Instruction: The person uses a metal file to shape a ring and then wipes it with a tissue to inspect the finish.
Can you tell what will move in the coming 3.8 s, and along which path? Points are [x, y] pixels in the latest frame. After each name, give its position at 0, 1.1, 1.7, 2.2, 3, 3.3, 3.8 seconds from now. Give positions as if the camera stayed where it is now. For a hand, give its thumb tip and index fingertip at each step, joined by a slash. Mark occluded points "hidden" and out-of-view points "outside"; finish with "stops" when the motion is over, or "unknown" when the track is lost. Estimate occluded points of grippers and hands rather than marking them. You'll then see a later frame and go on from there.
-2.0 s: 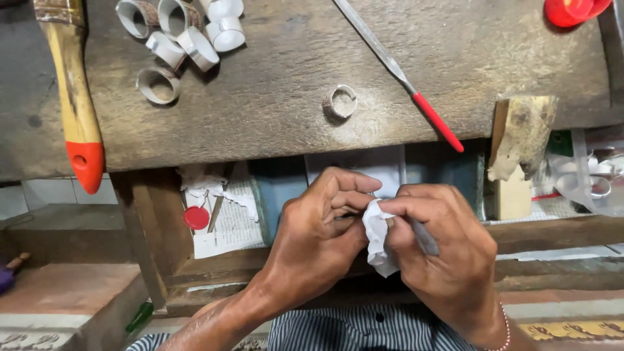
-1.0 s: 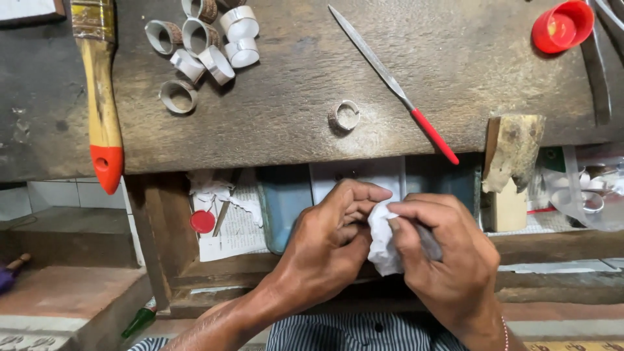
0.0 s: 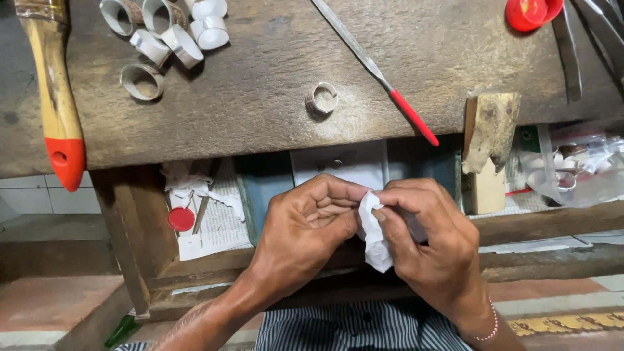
crumpled white tissue: [374, 232] [398, 225] [378, 232] [394, 234] [412, 245] [409, 243] [405, 244]
small round silver jewelry piece: hidden [370, 204] hidden hidden hidden [353, 163] [353, 163]
left hand: [369, 214]/[368, 198] [371, 215]/[370, 198] [374, 216]/[376, 193] [333, 184]/[335, 164] [339, 170]/[367, 160] [318, 186]/[326, 168] [320, 208]/[337, 193]
right hand: [382, 206]/[383, 199] [411, 199]/[413, 191] [383, 213]/[387, 197] [408, 209]/[407, 199] [419, 223]/[417, 211] [423, 220]/[422, 212] [420, 221]/[416, 213]

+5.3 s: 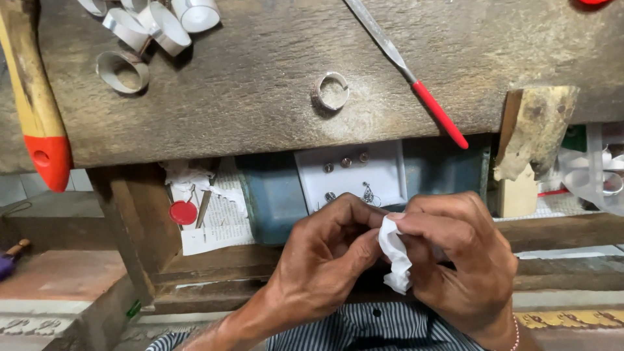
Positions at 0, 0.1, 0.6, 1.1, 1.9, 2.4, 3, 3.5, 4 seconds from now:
crumpled white tissue: [394, 253] [392, 252] [388, 261] [385, 259] [428, 243] [389, 266] [398, 260] [482, 269] [482, 272]
small silver pendant with red stone: hidden hidden hidden [390, 221] [374, 213] [390, 221] hidden hidden hidden
left hand: [384, 234]/[386, 233] [383, 237]/[386, 232] [378, 231]/[381, 224] [376, 228]/[381, 220] [358, 218]/[370, 206] [376, 226]/[383, 222] [381, 229]/[387, 220] [377, 200]/[389, 210] [388, 189]/[393, 186]
right hand: [410, 235]/[403, 221] [407, 240]/[400, 221] [414, 236]/[398, 236] [412, 240]/[404, 238] [458, 227]/[467, 214] [404, 245]/[402, 236] [408, 231]/[418, 225] [478, 293]/[520, 237] [486, 257]/[517, 244]

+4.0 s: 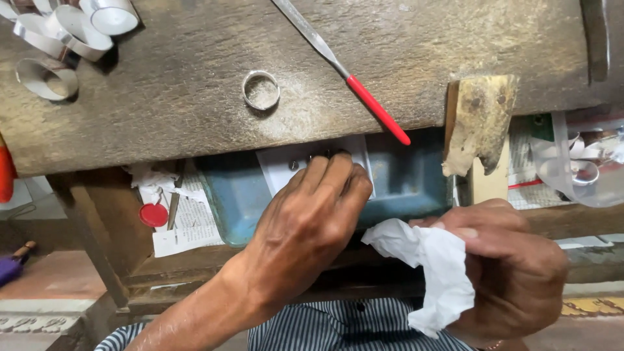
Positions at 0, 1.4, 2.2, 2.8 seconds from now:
crumpled white tissue: [436, 268] [417, 268] [404, 257] [330, 282]
left hand: [348, 183]/[354, 181] [243, 218]/[270, 218] [297, 238]/[295, 239] [326, 257]/[314, 228]
right hand: [439, 253]/[473, 238] [413, 247]/[449, 233] [425, 232]/[432, 225] [338, 249]/[332, 245]

